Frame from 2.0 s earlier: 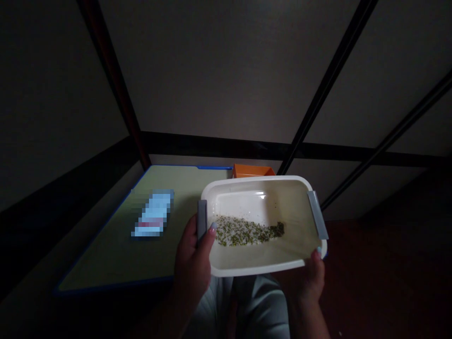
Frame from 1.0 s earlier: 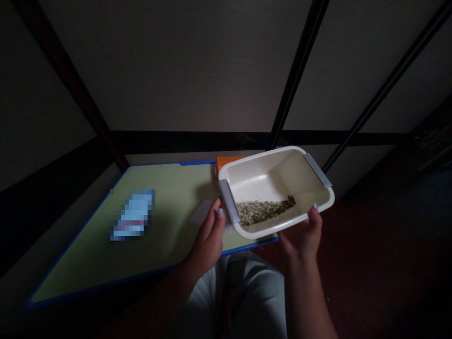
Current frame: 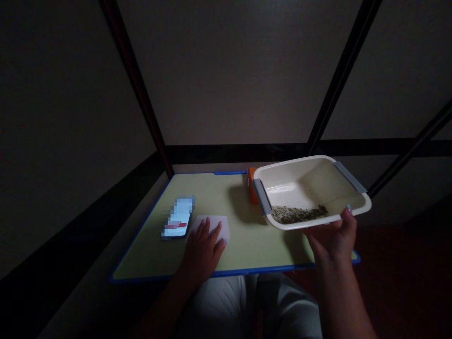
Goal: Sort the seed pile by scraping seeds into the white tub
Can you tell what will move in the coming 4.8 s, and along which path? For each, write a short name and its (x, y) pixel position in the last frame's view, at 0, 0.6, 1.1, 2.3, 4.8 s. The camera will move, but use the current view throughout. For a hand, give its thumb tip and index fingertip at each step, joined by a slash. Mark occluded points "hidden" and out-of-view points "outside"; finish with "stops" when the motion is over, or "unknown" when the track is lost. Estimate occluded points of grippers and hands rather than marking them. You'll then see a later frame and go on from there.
white plastic tub with grey handles: (310, 192) (291, 177) (295, 182) (289, 185) hidden
white paper card: (212, 228) (201, 222) (196, 214) (199, 194) (199, 194)
pile of green and white seeds: (297, 215) (279, 197) (283, 202) (279, 204) hidden
left hand: (220, 243)/(220, 225) (208, 237)/(207, 221) (204, 229)/(201, 214) (228, 215)/(225, 202) (229, 203)/(225, 195)
right hand: (344, 209)/(329, 197) (312, 189)/(305, 189) (318, 197)/(307, 193) (312, 199)/(313, 194) unknown

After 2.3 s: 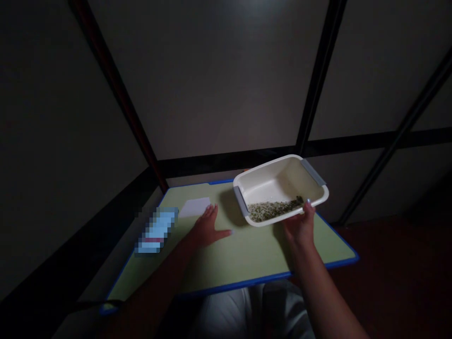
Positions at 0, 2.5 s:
left hand: (225, 225)/(222, 212) (225, 213)/(221, 205)

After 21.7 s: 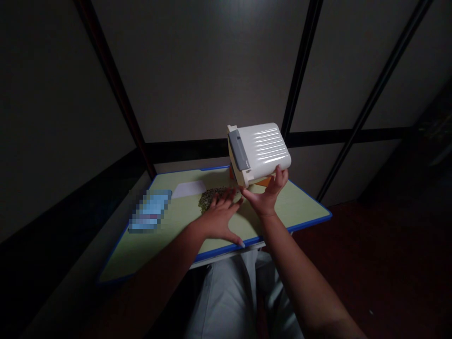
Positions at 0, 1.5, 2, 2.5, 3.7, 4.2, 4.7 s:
white plastic tub with grey handles: (258, 154) (209, 178) (206, 181) (228, 162) (241, 166) (235, 160) (248, 155)
right hand: (243, 186)/(279, 167) (218, 209)/(220, 194) (217, 212)/(217, 194) (227, 196)/(249, 176) (235, 205)/(278, 176) (226, 203)/(266, 173) (268, 178)/(281, 166)

